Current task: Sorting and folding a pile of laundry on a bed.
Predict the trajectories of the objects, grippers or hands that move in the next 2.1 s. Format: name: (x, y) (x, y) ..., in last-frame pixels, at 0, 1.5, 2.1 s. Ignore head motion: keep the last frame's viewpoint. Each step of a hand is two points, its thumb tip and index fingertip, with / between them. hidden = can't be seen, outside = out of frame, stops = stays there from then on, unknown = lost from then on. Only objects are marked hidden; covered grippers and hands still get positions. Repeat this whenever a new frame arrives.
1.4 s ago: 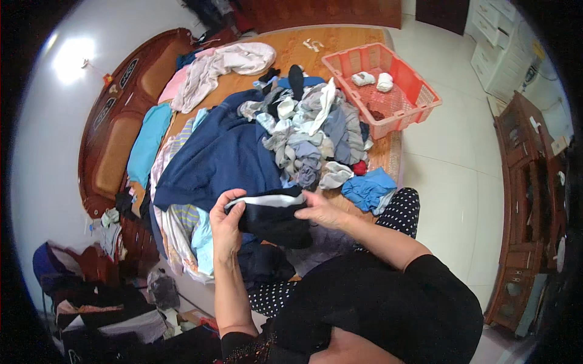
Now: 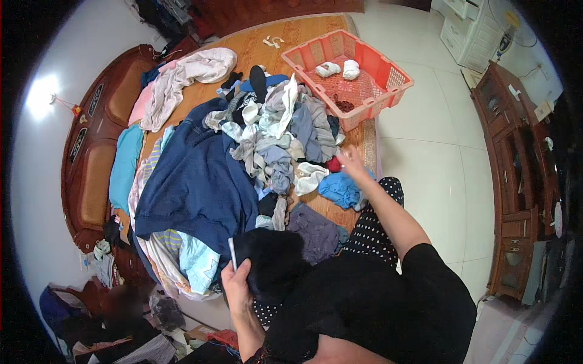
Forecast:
black underwear with white waistband: (267, 262) (267, 236) (257, 254)
left hand: (251, 262)/(253, 253) (260, 231)/(259, 217) (246, 247)/(243, 232)
right hand: (339, 155)/(346, 146) (331, 211)/(331, 207) (344, 192)/(341, 185)

